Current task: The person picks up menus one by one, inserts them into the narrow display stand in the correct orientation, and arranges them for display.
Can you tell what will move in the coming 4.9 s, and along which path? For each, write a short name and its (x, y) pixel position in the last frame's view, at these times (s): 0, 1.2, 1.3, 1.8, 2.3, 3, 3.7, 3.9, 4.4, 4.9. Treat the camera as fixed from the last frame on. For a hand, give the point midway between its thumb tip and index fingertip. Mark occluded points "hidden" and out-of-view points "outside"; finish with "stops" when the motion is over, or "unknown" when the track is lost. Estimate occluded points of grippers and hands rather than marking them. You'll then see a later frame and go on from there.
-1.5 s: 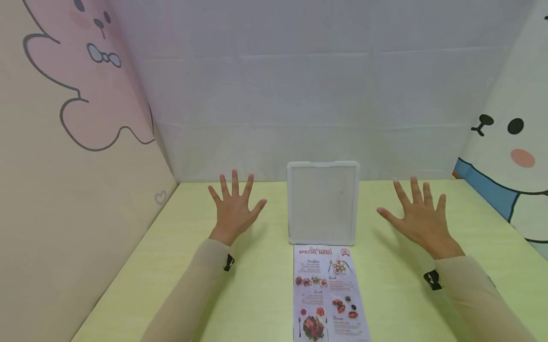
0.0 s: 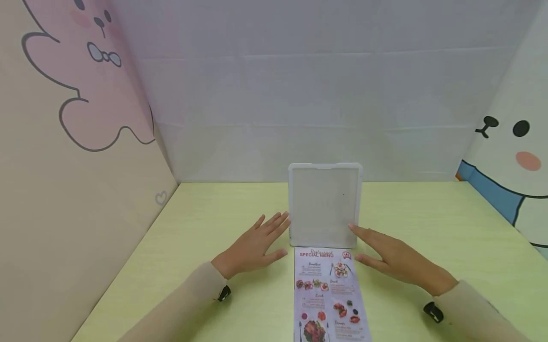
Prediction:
left hand: (287, 236) (306, 267) (306, 267) (306, 266) (305, 266) (307, 268) (303, 272) stops
right hand: (353, 241) (341, 272) (340, 272) (340, 271) (341, 270) (340, 268) (342, 266) (342, 266) (343, 273) (342, 273)

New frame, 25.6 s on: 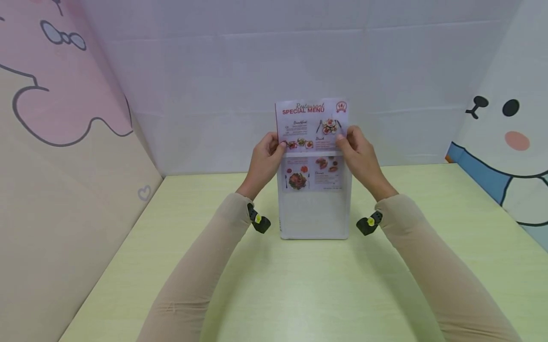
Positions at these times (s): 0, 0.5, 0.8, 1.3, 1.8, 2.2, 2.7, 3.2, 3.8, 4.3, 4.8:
printed paper menu: (312, 145) (312, 146) (312, 147) (312, 147) (312, 150) (313, 151) (312, 152) (312, 153) (312, 158) stops

